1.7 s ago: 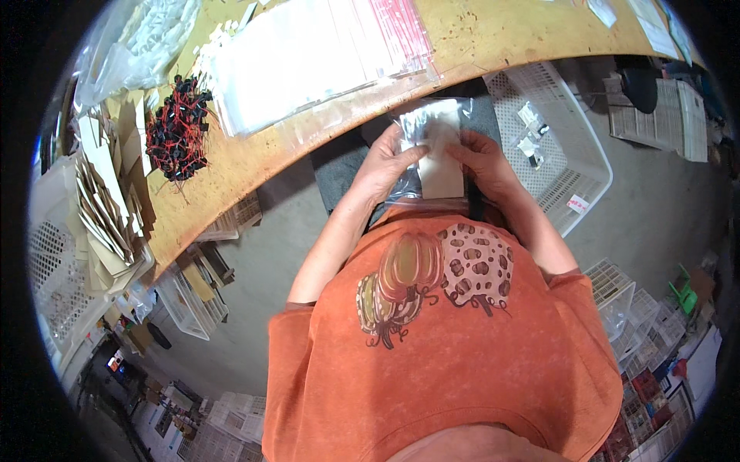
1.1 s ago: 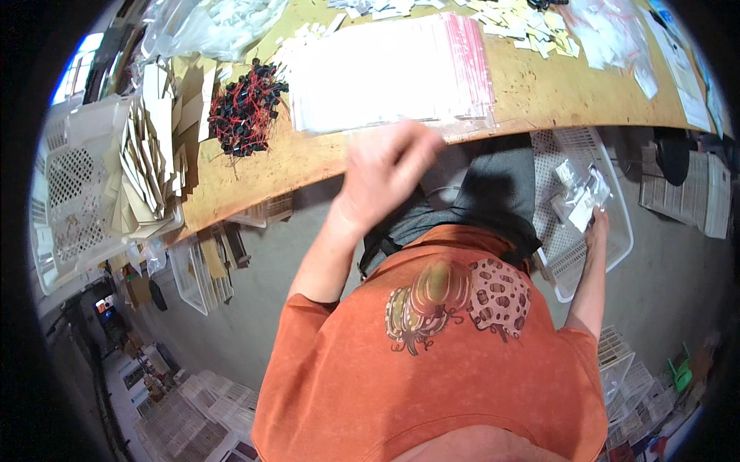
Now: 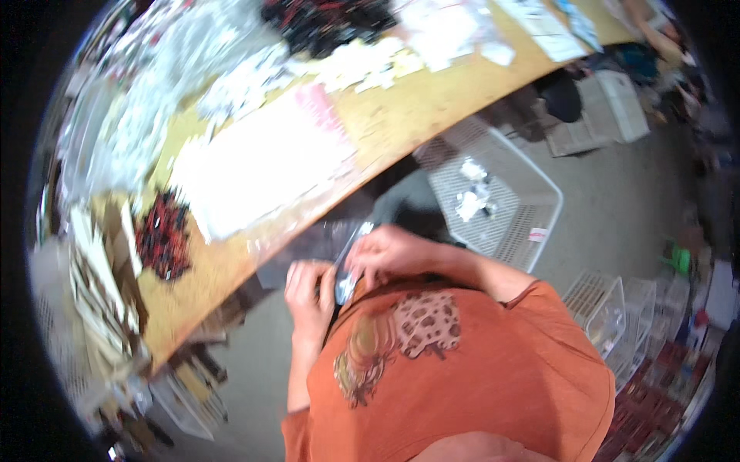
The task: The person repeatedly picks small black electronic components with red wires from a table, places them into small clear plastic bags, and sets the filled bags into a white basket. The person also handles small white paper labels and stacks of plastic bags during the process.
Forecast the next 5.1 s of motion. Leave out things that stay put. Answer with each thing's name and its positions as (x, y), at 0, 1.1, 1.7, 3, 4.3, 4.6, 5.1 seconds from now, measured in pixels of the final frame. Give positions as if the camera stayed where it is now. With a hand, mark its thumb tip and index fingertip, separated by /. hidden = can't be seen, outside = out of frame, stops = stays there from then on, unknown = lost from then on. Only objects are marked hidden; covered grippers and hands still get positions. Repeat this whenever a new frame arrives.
clear zip bag: (324, 252) (342, 235) (359, 241) (320, 256) (331, 266) (326, 261) (328, 257)
beige rectangular board: hidden hidden hidden (117, 285) (324, 256) (321, 248) (325, 246)
left hand: (332, 267)/(329, 271) (347, 267)/(349, 261) (340, 271)/(334, 271) (133, 298)/(129, 295) (326, 292)/(322, 285) (203, 264)/(197, 258) (190, 236)/(185, 227)
right hand: (354, 260)/(353, 271) (354, 242)/(357, 258) (351, 281)/(351, 260) (343, 260)/(334, 258) (349, 271)/(346, 271) (355, 266)/(346, 267) (358, 262)/(351, 261)

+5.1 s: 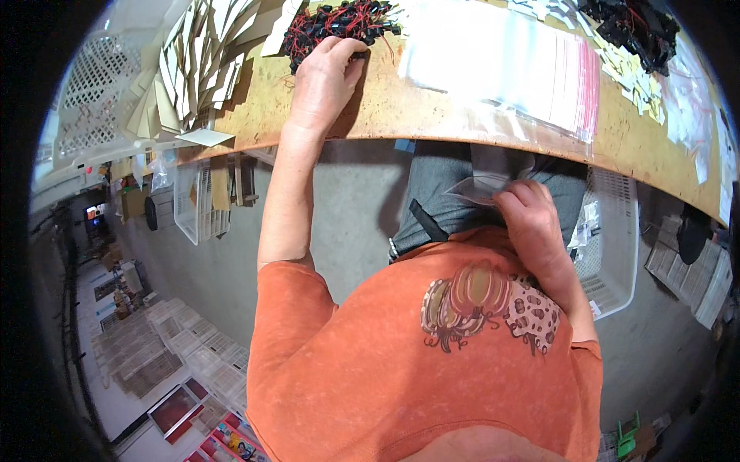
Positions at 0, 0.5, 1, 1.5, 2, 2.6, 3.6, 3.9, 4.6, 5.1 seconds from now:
clear zip bag: (483, 182) (468, 180) (470, 182) (468, 186) (471, 175) (477, 177) (498, 180) (506, 182) (540, 180) (535, 200)
beige rectangular board: (489, 171) (470, 186) (470, 188) (472, 186) (475, 183) (478, 185) (493, 193) (503, 195) (537, 190) (533, 192)
small black component with red wires: hidden (380, 61) (382, 54) (485, 180) (484, 157) hidden hidden hidden hidden hidden
small pale yellow label: hidden hidden hidden hidden hidden hidden hidden (617, 92) (638, 111) hidden
left hand: (362, 59)/(364, 47) (353, 76)/(355, 68) (382, 61)/(377, 46) (471, 186)/(484, 170) (435, 151)/(455, 141) (405, 72)/(413, 60) (544, 24)/(542, 20) (614, 91)/(613, 81) (632, 117)/(635, 107) (533, 198)/(545, 192)
right hand: (506, 210)/(500, 203) (496, 195)/(492, 187) (495, 199)/(493, 191) (493, 196)/(492, 185) (492, 196)/(495, 187) (500, 195)/(499, 190) (507, 205)/(509, 196) (515, 209)/(518, 201) (552, 205)/(555, 199) (545, 207)/(546, 197)

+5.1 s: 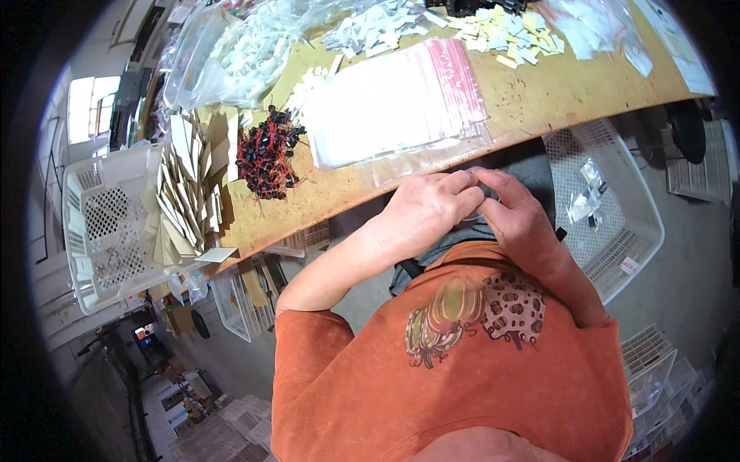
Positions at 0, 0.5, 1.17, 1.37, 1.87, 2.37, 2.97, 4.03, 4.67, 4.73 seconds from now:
clear zip bag: (472, 208) (471, 193) (474, 189) (471, 190) (471, 190) (476, 205) (486, 193) (515, 183) (493, 194) (494, 193)
beige rectangular board: (476, 199) (474, 202) (479, 196) (475, 198) (476, 199) (478, 202) (481, 206) (517, 193) (493, 205) (493, 204)
small white piece: hidden hidden (332, 47) (325, 60) (383, 101) (484, 192) hidden hidden hidden hidden
left hand: (467, 208)/(474, 198) (345, 63)/(331, 65) (333, 43)/(328, 38) (334, 67)/(327, 59) (317, 56)/(316, 54) (468, 196)/(468, 182) (457, 194)/(475, 189) (565, 76)/(561, 72) (505, 136)/(502, 127) (499, 81)/(490, 71)
right hand: (485, 210)/(482, 200) (495, 206)/(495, 198) (498, 198)/(499, 193) (495, 198)/(496, 193) (497, 202)/(498, 198) (485, 211)/(484, 203) (501, 208)/(503, 202) (534, 207)/(534, 200) (511, 214)/(510, 204) (511, 213)/(510, 204)

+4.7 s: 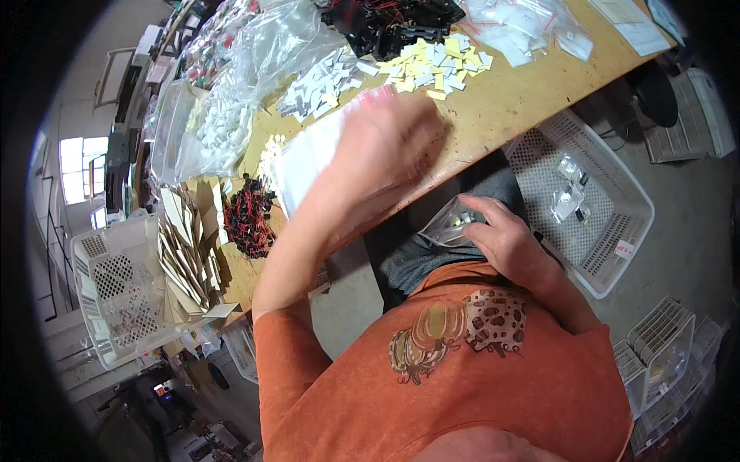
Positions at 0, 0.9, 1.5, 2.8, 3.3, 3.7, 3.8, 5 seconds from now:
clear zip bag: (451, 223) (448, 221) (428, 245) (427, 235) (411, 246) (410, 257) (411, 263) (426, 250)
beige rectangular board: (452, 233) (453, 232) hidden (432, 246) (416, 261) (411, 267) (409, 274) hidden
black battery holder with wires: hidden (300, 62) (423, 241) (430, 231) hidden hidden hidden hidden
small white plastic part: hidden hidden hidden (252, 108) (414, 245) hidden hidden hidden
left hand: (427, 118)/(419, 110) (288, 99)/(296, 94) (414, 258)/(407, 255) (267, 117)/(266, 111) (401, 265)/(377, 227) (390, 279)/(384, 273) (387, 279)/(380, 275) (421, 246)/(412, 242)
right hand: (471, 238)/(469, 230) (469, 233)/(466, 223) (444, 259)/(442, 253) (452, 243)/(446, 236) (441, 252)/(434, 245) (445, 265)/(434, 260) (443, 268)/(432, 265) (427, 236)/(424, 231)

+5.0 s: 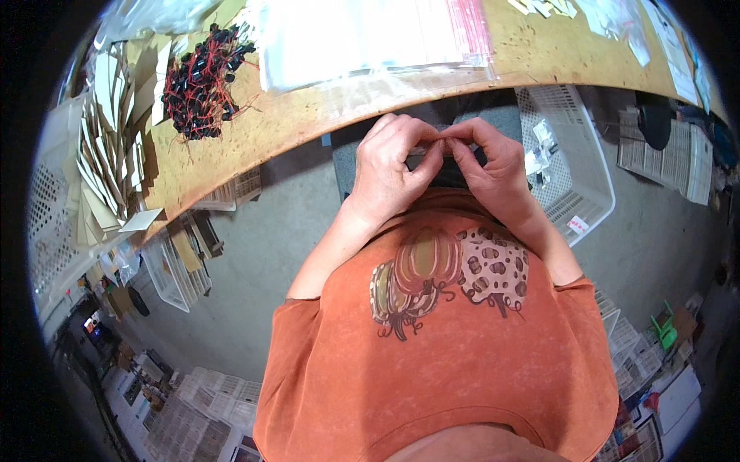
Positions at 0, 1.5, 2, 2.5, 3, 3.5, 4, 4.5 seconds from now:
clear zip bag: (444, 156) hidden (551, 181) stops
clear zip bag: hidden (353, 25) (247, 34) (406, 150) (418, 137) (422, 132) (420, 128) (394, 157)
left hand: (436, 151)/(430, 142) (366, 16)/(339, 16) (262, 36)/(274, 34) (396, 158)/(388, 158) (421, 161)/(417, 155) (429, 169)/(427, 157) (416, 162)/(405, 163) (213, 152)/(202, 135)
right hand: (449, 141)/(448, 134) (478, 125)/(477, 121) (462, 129)/(450, 133) (433, 168)/(428, 175) (424, 149)/(431, 162) (446, 135)/(445, 156) (438, 138)/(439, 150) (427, 151)/(420, 144)

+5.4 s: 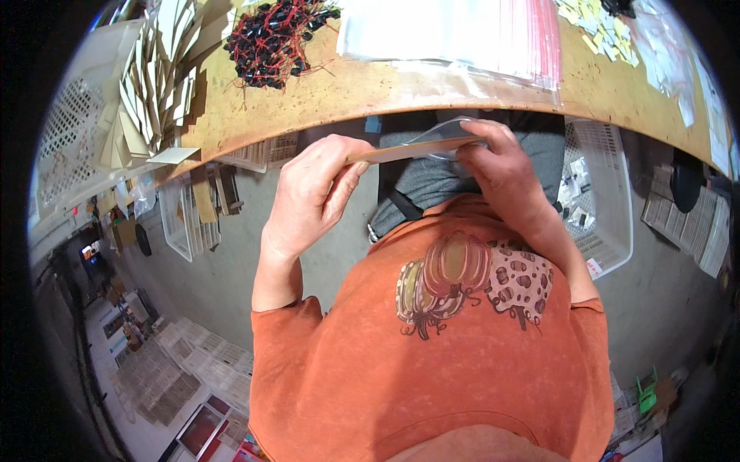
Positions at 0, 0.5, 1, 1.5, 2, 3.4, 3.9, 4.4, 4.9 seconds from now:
clear zip bag: (445, 141) (449, 145) (453, 144) (459, 162) (465, 140) (470, 148) (479, 151) (481, 151) (497, 137)
beige rectangular board: (414, 149) (436, 143) (453, 139) (461, 164) (467, 150) (474, 155) (481, 157) (483, 158) (502, 146)
small black component with red wires: hidden hidden (301, 73) (305, 67) (289, 99) hidden hidden hidden hidden
small white label strip: hidden hidden hidden hidden hidden hidden hidden outside (518, 30)
left hand: (358, 166)/(360, 151) (441, 185)/(436, 173) (434, 185)/(431, 177) (304, 80)/(296, 71) (295, 103)/(283, 91) outside outside outside (513, 28)/(501, 20)
right hand: (468, 162)/(465, 155) (458, 185)/(452, 174) (463, 180)/(461, 175) (491, 174)/(490, 175) (496, 167)/(495, 152) (499, 172)/(499, 161) (500, 177)/(499, 167) (502, 177)/(502, 167) (518, 166)/(523, 159)

